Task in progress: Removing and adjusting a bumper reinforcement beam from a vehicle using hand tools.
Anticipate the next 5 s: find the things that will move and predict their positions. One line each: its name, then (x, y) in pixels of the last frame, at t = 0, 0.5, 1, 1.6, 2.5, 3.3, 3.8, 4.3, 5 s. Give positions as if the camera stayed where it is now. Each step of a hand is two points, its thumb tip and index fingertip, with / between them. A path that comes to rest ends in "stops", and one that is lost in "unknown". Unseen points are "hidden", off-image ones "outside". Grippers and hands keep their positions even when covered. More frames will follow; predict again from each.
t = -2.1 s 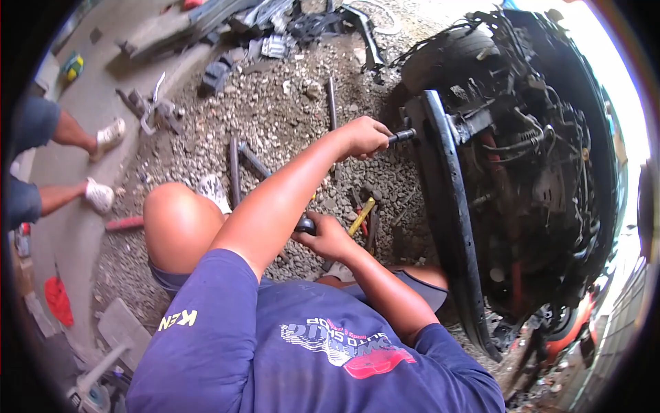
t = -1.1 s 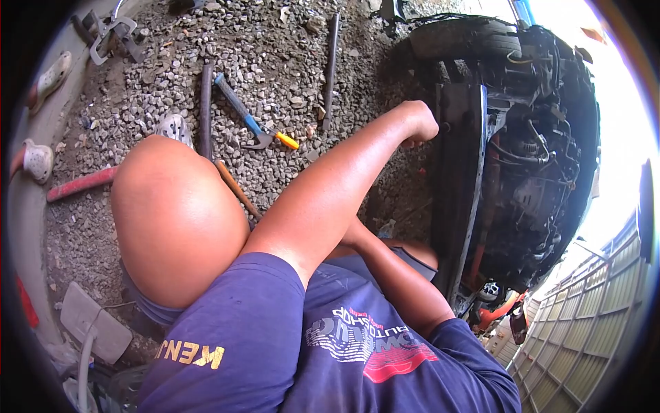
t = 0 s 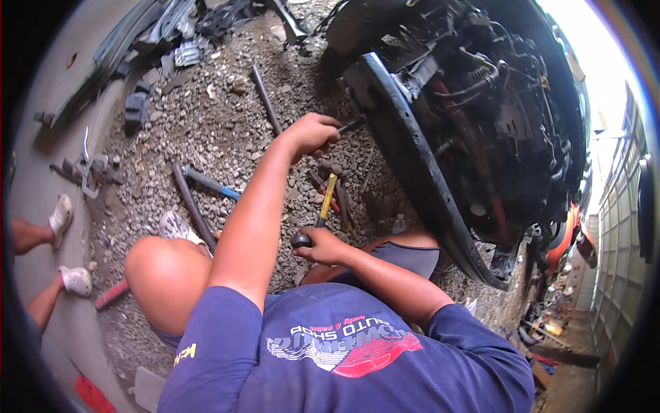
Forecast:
black bumper reinforcement beam: (421, 176) (421, 176) (421, 176) (421, 176) (421, 176) (420, 241) (431, 256) (442, 259) (432, 245)
steel socket extension bar: (348, 127) (350, 106) (332, 112) (238, 77) (239, 76) (221, 85) hidden hidden (399, 91)
black wrench handle: (301, 241) (276, 238) (316, 220) (303, 228) stops
left hand: (335, 136)/(341, 130) (347, 113)/(346, 106) (324, 122)/(326, 114) (245, 78)/(247, 78) (248, 56)/(252, 61) (216, 62)/(217, 72) (201, 38)/(203, 49) unknown
right hand: (294, 253)/(297, 244) (284, 252)/(283, 241) (293, 252)/(289, 246) (286, 113)/(291, 101) (326, 118)/(320, 104) (494, 266)/(500, 270) (492, 270)/(495, 265) (493, 274)/(495, 269) (485, 257)/(480, 262)

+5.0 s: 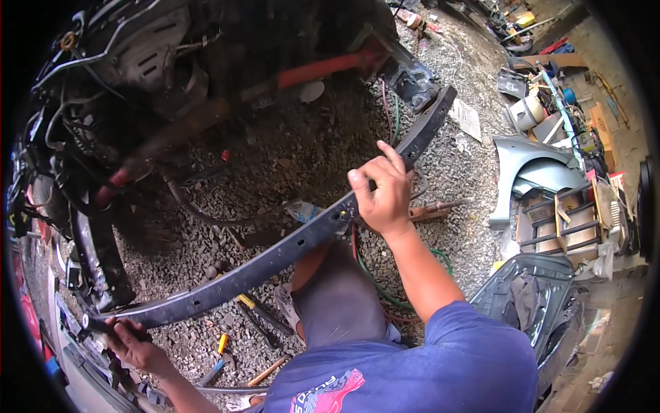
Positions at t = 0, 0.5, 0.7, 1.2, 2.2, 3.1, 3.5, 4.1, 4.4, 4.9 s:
black bumper reinforcement beam: (299, 246) (265, 251) (257, 249) (245, 257) (206, 192) (213, 191) (205, 194) (207, 215) (212, 230) (214, 244)
steel socket extension bar: (106, 328) (143, 366) (151, 397) outside (131, 336) (122, 315) (123, 317) (125, 321) (137, 328) (131, 323)
left hand: (116, 326)/(111, 314) (151, 362)/(149, 357) (159, 392)/(155, 389) outside (143, 346)/(139, 332) (129, 321)/(134, 314) (133, 327)/(129, 316) (132, 326)/(125, 321) (132, 328)/(132, 319) (135, 326)/(134, 321)
right hand: (351, 174)/(361, 177) (298, 260)/(299, 224) (300, 258)/(300, 219) (299, 257)/(302, 223) (317, 223)/(304, 200) (318, 215)/(308, 191) (319, 220)/(312, 194) (311, 237)/(310, 205) (305, 244)/(306, 212) (303, 250)/(306, 220)

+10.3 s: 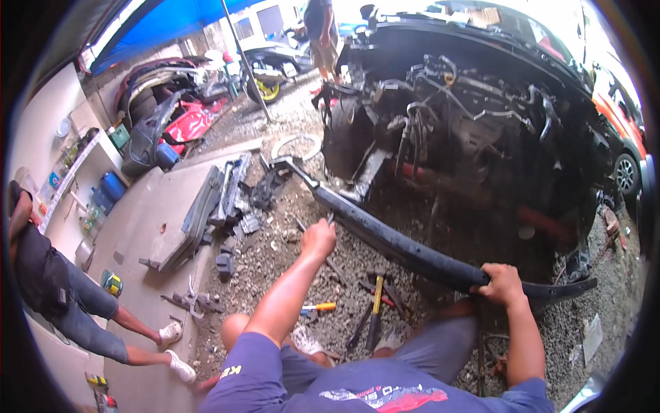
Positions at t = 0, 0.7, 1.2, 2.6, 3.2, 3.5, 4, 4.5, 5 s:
black bumper reinforcement beam: (428, 260) (437, 263) (466, 279) (456, 277) (420, 249) (428, 233) (391, 231) stops
steel socket extension bar: (330, 219) (340, 218) (325, 218) (322, 221) (314, 257) (323, 279) (313, 289) (303, 300) (293, 310)
left hand: (334, 223)/(324, 229) (345, 225)/(339, 232) (326, 217)/(322, 226) (318, 230)/(316, 238) (315, 266)/(310, 271) (310, 294)/(311, 295) (307, 312)/(309, 309) (298, 300)/(298, 297) (288, 316)/(286, 315)
right hand: (475, 289)/(487, 278) (482, 297)/(492, 282) (473, 290)/(484, 279) (472, 292)/(485, 279) (482, 289)/(488, 276) (479, 281)/(489, 264) (387, 302)/(399, 291) (377, 321)/(382, 319) (366, 335)/(372, 324)

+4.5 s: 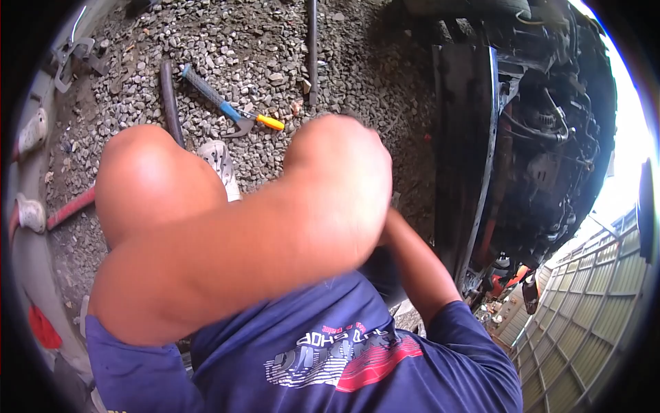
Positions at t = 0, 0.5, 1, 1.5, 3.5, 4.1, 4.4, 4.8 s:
steel socket extension bar: (341, 191) (309, 203) (303, 202) (292, 185) (426, 209) (434, 198) (421, 187) (360, 160)
yellow-handled ball-peen hammer: (341, 150) (341, 150) (342, 150) (364, 160) (525, 41) (532, 23) (565, 62) (508, 257)
left hand: (350, 209)/(346, 191) (306, 231)/(298, 222) (269, 224)/(264, 219) (275, 202)/(262, 187) (396, 205)/(389, 190) (430, 206)/(427, 188) (421, 195)/(416, 178) (291, 144)/(286, 137)
right hand: (340, 201)/(338, 193) (302, 193)/(307, 174) (311, 190)/(325, 176) (349, 177)/(356, 165) (519, 19)/(508, 11) (555, 17)/(547, 1) (577, 103)/(572, 77) (443, 234)/(438, 215)

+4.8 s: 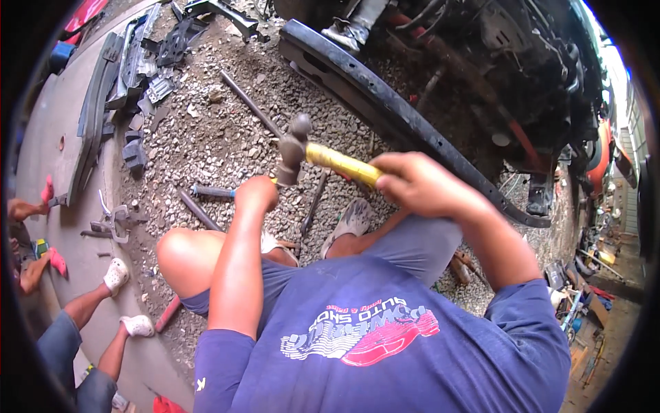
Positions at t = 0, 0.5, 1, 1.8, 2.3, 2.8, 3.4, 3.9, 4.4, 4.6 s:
steel socket extension bar: (312, 173) (263, 191) (244, 165) (271, 168) (219, 163) (258, 192) (248, 197) (283, 186) (305, 194) (309, 191)
yellow-handled ball-peen hammer: (345, 165) (327, 168) stops
black wrench handle: (315, 203) (315, 203) (315, 203) (285, 207) (260, 210) (299, 230) (292, 238) (312, 227) (330, 220) (331, 218)
left hand: (270, 195)/(268, 192) (263, 203)/(250, 200) (248, 176)/(239, 180) (289, 179)/(284, 179) (235, 161)/(232, 161) (277, 192)/(274, 195) (276, 202)/(265, 207) (309, 206)/(297, 200) (221, 185)/(214, 185) (237, 186)/(232, 180)
right hand: (380, 180)/(371, 168) (346, 192)/(343, 179) (348, 202)/(347, 197) (317, 220)/(314, 214) (272, 213)/(270, 209) (305, 243)/(316, 225) (302, 245)/(309, 227) (315, 246)/(301, 214) (321, 231)/(319, 220) (322, 230)/(320, 219)

